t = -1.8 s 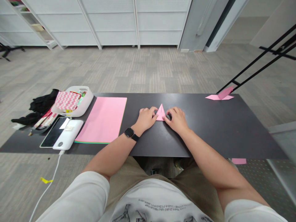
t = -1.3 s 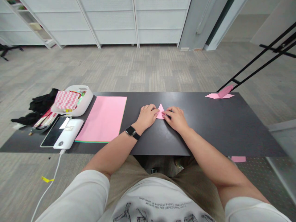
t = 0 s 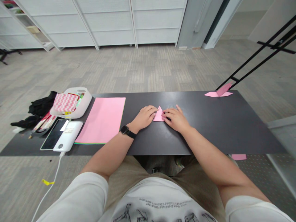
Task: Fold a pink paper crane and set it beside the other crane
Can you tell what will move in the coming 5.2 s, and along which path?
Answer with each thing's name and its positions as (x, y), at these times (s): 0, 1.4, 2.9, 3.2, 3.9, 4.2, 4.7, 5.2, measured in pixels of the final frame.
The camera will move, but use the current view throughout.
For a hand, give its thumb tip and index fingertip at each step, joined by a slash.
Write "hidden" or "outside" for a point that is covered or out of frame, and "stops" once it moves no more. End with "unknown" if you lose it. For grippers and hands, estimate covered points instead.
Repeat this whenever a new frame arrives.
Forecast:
left hand: (155, 114)/(159, 111) (156, 119)/(158, 118) (156, 120)/(161, 122) (155, 120)/(161, 121) (155, 119)/(161, 119) (155, 119)/(160, 116) stops

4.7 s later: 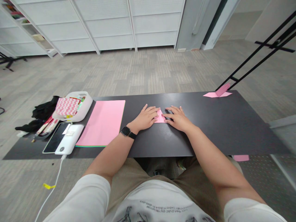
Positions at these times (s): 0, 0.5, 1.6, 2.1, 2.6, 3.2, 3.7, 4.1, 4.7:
left hand: (156, 119)/(159, 117) (156, 119)/(160, 116) (155, 121)/(155, 118) (147, 118)/(153, 117) (155, 121)/(153, 120) (155, 120)/(155, 116) (156, 119)/(156, 120) (155, 118)/(155, 120) (159, 119)/(157, 118)
right hand: (166, 121)/(161, 116) (166, 121)/(161, 116) (164, 118)/(163, 115) (165, 122)/(162, 123) (166, 119)/(163, 115) (165, 117)/(166, 117) (165, 120)/(166, 120) stops

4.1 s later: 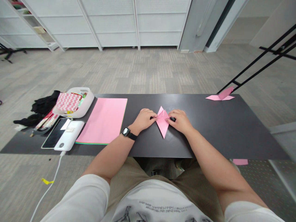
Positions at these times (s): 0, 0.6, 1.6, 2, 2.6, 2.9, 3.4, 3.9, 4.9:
pink origami paper crane: (162, 120) (162, 120) (164, 115) (165, 121) (162, 121) (162, 119) (163, 124) (165, 128) (163, 126)
left hand: (157, 119)/(157, 120) (161, 119)/(159, 119) (159, 119)/(165, 117) (158, 116)/(159, 111) (162, 118)/(159, 121) (162, 118)/(161, 119) (163, 120)/(159, 122) (166, 126)/(159, 127) (164, 124)/(159, 124)
right hand: (166, 119)/(167, 120) (165, 119)/(167, 121) (163, 121)/(166, 118) (167, 118)/(168, 119) (168, 115)/(166, 117) (169, 117)/(168, 118) (170, 118)/(167, 118) (172, 117)/(171, 109) (173, 116)/(172, 118)

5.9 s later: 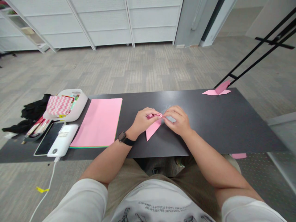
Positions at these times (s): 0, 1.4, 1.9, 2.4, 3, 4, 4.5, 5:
pink origami paper crane: (154, 123) (156, 121) (156, 123) (156, 123) (156, 123) (158, 120) (161, 118) (158, 118)
left hand: (161, 116)/(161, 117) (162, 116)/(160, 116) (162, 116)/(160, 117) (162, 116)/(159, 118) (162, 117)/(159, 118) (158, 117)/(155, 119) (155, 114)/(155, 113) (152, 115)/(152, 115)

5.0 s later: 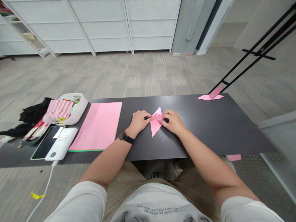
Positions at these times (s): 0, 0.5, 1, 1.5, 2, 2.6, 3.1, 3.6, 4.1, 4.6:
pink origami paper crane: (156, 121) (157, 112) (158, 119) (158, 118) (159, 117) (159, 117) (159, 117) (160, 120) (163, 118) (163, 117)
left hand: (151, 119)/(151, 118) (153, 114)/(152, 115) (152, 115)/(154, 116) (151, 115)/(152, 117) (151, 114)/(152, 116) (147, 113)/(151, 116) (149, 114)/(152, 116) (153, 117)/(156, 118) stops
right hand: (160, 121)/(162, 121) (164, 118)/(162, 114) (163, 117)/(162, 117) (165, 117)/(163, 116) (165, 117)/(164, 116) (165, 119)/(164, 116) (166, 116)/(165, 115) (163, 118)/(162, 111) (166, 116)/(164, 115) (168, 114)/(164, 115)

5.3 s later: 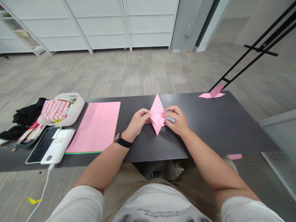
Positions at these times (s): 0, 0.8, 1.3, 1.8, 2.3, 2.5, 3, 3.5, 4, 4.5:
pink origami paper crane: (157, 115) (159, 117) (179, 109) (180, 115) (180, 115) (181, 115) (181, 115) (181, 115) (179, 115) (161, 109)
left hand: (153, 113)/(149, 116) (152, 114)/(152, 112) (146, 111)/(147, 111) (145, 112)/(147, 111) (145, 112)/(147, 111) (145, 112)/(147, 111) (146, 112)/(147, 112) (146, 113)/(148, 112) (146, 113)/(148, 111) (147, 112)/(145, 104)
right hand: (165, 118)/(162, 117) (163, 117)/(163, 117) (186, 110)/(184, 111) (186, 117)/(186, 118) (186, 117)/(186, 115) (188, 117)/(188, 116) (188, 117)/(188, 118) (187, 116)/(187, 118) (185, 115)/(186, 116) (167, 109)/(169, 111)

